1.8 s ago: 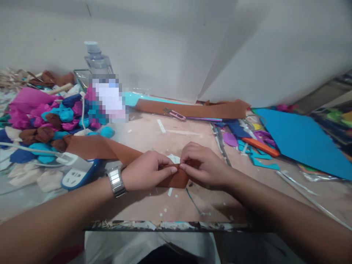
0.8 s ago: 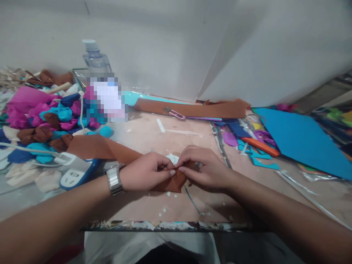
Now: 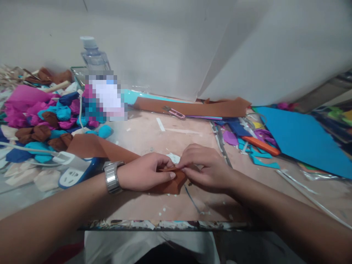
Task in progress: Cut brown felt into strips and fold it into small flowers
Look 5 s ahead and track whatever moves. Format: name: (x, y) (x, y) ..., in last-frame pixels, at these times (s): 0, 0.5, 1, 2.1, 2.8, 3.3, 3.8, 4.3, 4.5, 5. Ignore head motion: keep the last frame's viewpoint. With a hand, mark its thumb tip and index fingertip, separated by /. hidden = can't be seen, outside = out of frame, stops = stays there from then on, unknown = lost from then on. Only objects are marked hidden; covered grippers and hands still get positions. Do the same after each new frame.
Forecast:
left hand: (178, 175)/(169, 179) (176, 170)/(170, 178) (175, 173)/(171, 179) (180, 174)/(169, 179) (176, 169)/(173, 175) (175, 167)/(167, 177) (170, 168)/(175, 175) (178, 171)/(178, 175) (180, 168)/(175, 177) (178, 167)/(172, 175)

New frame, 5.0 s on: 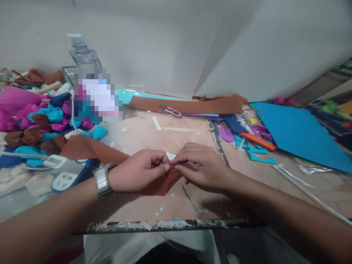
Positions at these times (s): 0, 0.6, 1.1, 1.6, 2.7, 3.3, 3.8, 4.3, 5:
left hand: (173, 166)/(168, 174) (176, 165)/(170, 173) (173, 165)/(171, 172) (170, 166)/(167, 171) (172, 168)/(167, 173) (172, 168)/(168, 171) (172, 169)/(167, 174) (173, 172)/(168, 177) (170, 173)/(162, 181)
right hand: (176, 166)/(171, 167) (176, 164)/(172, 166) (175, 164)/(173, 164) (175, 165)/(173, 165) (177, 168)/(175, 171) (175, 167)/(175, 170) (175, 167)/(175, 171) (176, 170)/(177, 175) (179, 169)/(181, 175)

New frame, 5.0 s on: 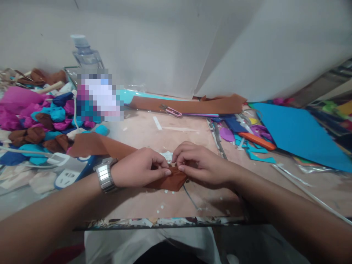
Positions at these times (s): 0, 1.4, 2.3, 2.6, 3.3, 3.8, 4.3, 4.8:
left hand: (171, 172)/(163, 179) (161, 169)/(163, 176) (162, 174)/(169, 179) (170, 172)/(167, 179) (176, 169)/(165, 178) (172, 172)/(163, 179) stops
right hand: (179, 167)/(181, 173) (181, 163)/(180, 166) (176, 167)/(171, 169) (175, 167)/(171, 169) (175, 167)/(173, 169) (177, 168)/(175, 169) (177, 170)/(175, 170) (177, 171)/(176, 174)

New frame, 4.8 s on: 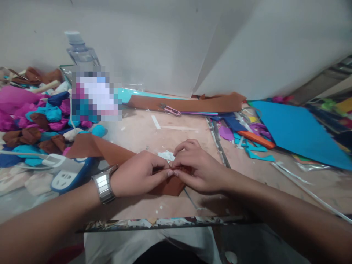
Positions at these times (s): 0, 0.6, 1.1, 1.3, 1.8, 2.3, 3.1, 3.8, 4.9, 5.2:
brown felt strip: (123, 155) (124, 155) (120, 153) (117, 152) (125, 153) (124, 155) (124, 157) (123, 156) (123, 153) (122, 153)
left hand: (173, 172)/(163, 183) (171, 173)/(163, 183) (160, 167)/(152, 175) (156, 159)/(149, 167) (170, 175)/(162, 182) (170, 174)/(162, 183) (172, 170)/(165, 180) (174, 169)/(164, 177) (175, 165)/(168, 172) (174, 166)/(168, 173)
right hand: (176, 171)/(174, 174) (177, 171)/(176, 176) (181, 163)/(181, 167) (184, 157)/(183, 162) (176, 168)/(174, 170) (176, 168)/(171, 171) (176, 167)/(170, 172) (175, 167)/(171, 169) (175, 162)/(174, 164) (174, 164)/(173, 165)

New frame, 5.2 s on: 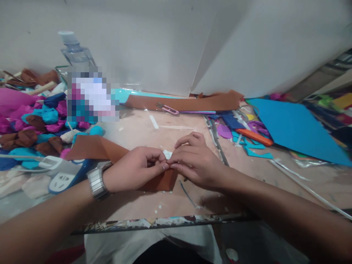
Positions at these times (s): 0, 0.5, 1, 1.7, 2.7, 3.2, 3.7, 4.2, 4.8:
left hand: (172, 166)/(167, 173) (170, 169)/(167, 176) (167, 171)/(164, 180) (162, 174)/(162, 180) (171, 167)/(164, 176) (171, 167)/(163, 176) (166, 166)/(164, 172) (168, 168)/(162, 175) (168, 178)/(163, 183)
right hand: (172, 163)/(171, 165) (173, 165)/(172, 166) (175, 166)/(172, 168) (174, 166)/(168, 171) (172, 164)/(171, 167) (172, 163)/(171, 166) (173, 164)/(171, 167) (175, 166)/(174, 171) (176, 169)/(177, 174)

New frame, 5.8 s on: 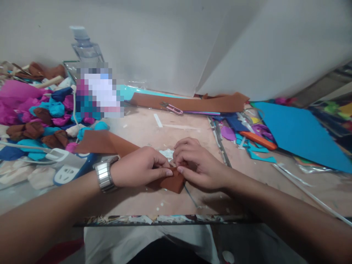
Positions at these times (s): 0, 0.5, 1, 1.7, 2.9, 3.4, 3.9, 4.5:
left hand: (174, 172)/(161, 182) (175, 171)/(161, 181) (164, 169)/(167, 177) (174, 167)/(167, 176) (172, 163)/(167, 173) (173, 163)/(167, 173) (169, 166)/(161, 172) (173, 167)/(166, 172)
right hand: (178, 169)/(179, 171) (176, 167)/(176, 168) (176, 164)/(174, 167) (177, 164)/(172, 167) (177, 161)/(175, 163) (177, 160)/(175, 163) (178, 164)/(176, 167) (177, 165)/(179, 168)

